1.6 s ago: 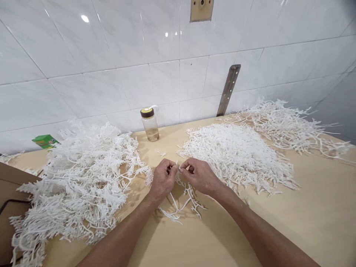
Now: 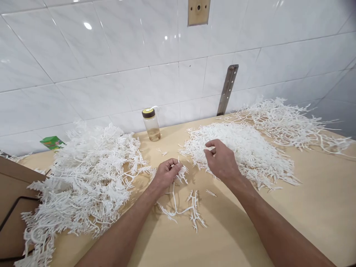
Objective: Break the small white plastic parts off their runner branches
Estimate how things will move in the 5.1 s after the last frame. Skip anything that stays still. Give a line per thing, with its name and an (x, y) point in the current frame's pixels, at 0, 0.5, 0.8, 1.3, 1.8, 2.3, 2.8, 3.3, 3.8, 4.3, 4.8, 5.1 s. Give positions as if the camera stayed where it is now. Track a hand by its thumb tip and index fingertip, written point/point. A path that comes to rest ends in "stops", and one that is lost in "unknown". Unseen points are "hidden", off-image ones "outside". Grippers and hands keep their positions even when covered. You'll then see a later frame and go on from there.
white plastic runner branch: (180, 200) (180, 198) (180, 198) (180, 197) (180, 195) (181, 199) (181, 199) (182, 198) (178, 195) (180, 195) (178, 190) (179, 192)
left hand: (184, 163)/(179, 170) (182, 162)/(178, 169) (182, 164)/(179, 169) (181, 164)/(177, 170) (181, 165)/(178, 170) (181, 168)/(177, 173) (178, 165)/(177, 171) (178, 166)/(179, 172) (180, 161)/(177, 168) (180, 161)/(177, 168) (175, 158)/(174, 160) (181, 161)/(181, 160)
right hand: (207, 150)/(205, 148) (184, 166)/(184, 170) (184, 169)/(185, 173) (184, 168)/(185, 172) (184, 169)/(185, 170) (187, 173)/(185, 177) (183, 169)/(184, 173) (183, 172)/(182, 173) (209, 151)/(207, 148) (183, 166)/(181, 170) (187, 165)/(189, 169) (204, 150)/(205, 146)

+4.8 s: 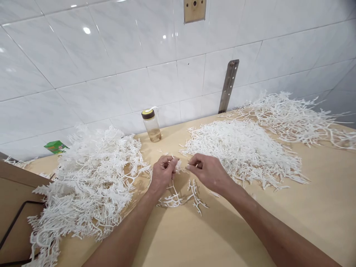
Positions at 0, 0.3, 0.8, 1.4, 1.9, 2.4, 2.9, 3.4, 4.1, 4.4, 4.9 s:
white plastic runner branch: (179, 191) (180, 193) (181, 195) (183, 194) (184, 194) (185, 193) (184, 193) (184, 194) (185, 196) (184, 196) (183, 199)
left hand: (176, 158)/(175, 160) (182, 162)/(182, 160) (183, 163)/(182, 162) (182, 163)/(180, 162) (183, 167)/(186, 167) (186, 170)/(185, 168) (185, 165)/(184, 172) (186, 164)/(179, 174) (187, 166)/(182, 174) stops
right hand: (188, 166)/(190, 169) (205, 149)/(206, 145) (188, 164)/(187, 162) (184, 171)/(185, 174) (187, 163)/(188, 168) (191, 157)/(193, 165) (192, 158)/(192, 164) (191, 160)/(190, 165) (193, 163)/(190, 166) (193, 164)/(191, 167) (210, 151)/(207, 151)

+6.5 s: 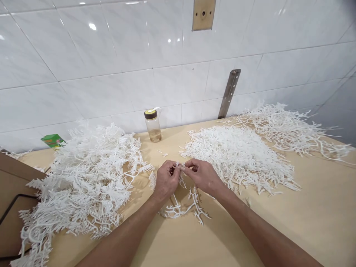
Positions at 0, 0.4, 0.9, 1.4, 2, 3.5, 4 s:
right hand: (182, 167)/(183, 171) (188, 166)/(186, 170) (193, 159)/(191, 162) (189, 166)/(186, 168) (187, 170)/(186, 173) (185, 172)/(184, 175) (212, 150)/(214, 150)

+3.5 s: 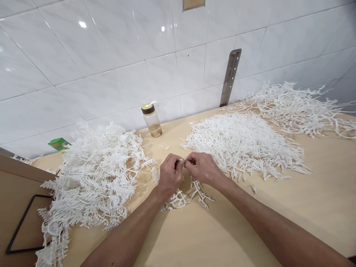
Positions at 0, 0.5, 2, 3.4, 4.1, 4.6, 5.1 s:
white plastic runner branch: (185, 191) (183, 188) (184, 189) (194, 174) (171, 160) (168, 174) (178, 182)
left hand: (183, 160)/(183, 163) (178, 152)/(180, 160) (178, 152)/(177, 158) (181, 170)/(181, 164) (156, 143)/(153, 142) (164, 144)/(162, 148) (173, 150)/(172, 153)
right hand: (187, 164)/(186, 167) (212, 140)/(214, 139) (204, 146)/(205, 147) (196, 149)/(196, 151) (196, 152)/(197, 154) (187, 166)/(188, 168) (189, 153)/(188, 153)

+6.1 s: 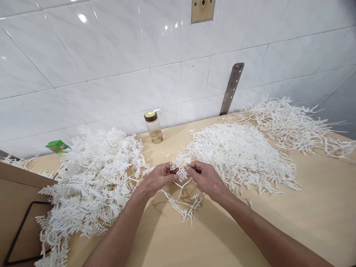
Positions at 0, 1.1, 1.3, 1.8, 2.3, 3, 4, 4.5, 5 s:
left hand: (183, 177)/(180, 174) (178, 170)/(173, 171) (177, 171)/(173, 169) (177, 170)/(174, 174) (179, 172)/(174, 182) (179, 174)/(176, 180) (180, 172)/(174, 182) (179, 173)/(175, 180) (178, 174)/(173, 183)
right hand: (185, 168)/(189, 175) (179, 175)/(181, 181) (184, 173)/(185, 170) (180, 173)/(176, 176) (180, 173)/(181, 177) (185, 173)/(187, 176) (180, 175)/(179, 177) (181, 174)/(182, 180) (183, 179)/(182, 180)

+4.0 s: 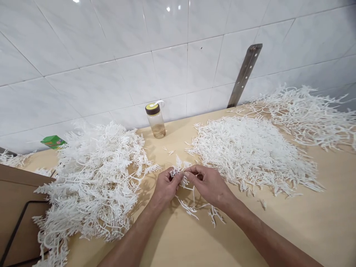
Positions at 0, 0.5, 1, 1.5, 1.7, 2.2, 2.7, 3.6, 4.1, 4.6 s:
white plastic runner branch: (192, 194) (193, 194) (192, 196) (193, 193) (194, 190) (195, 186) (191, 197) stops
right hand: (186, 174)/(185, 176) (187, 173)/(188, 179) (189, 178)/(188, 179) (191, 174)/(194, 175) (193, 170)/(196, 172) (215, 152)/(212, 154) (184, 178)/(182, 178) (184, 178)/(184, 181) (185, 179)/(186, 183) (186, 180)/(190, 182)

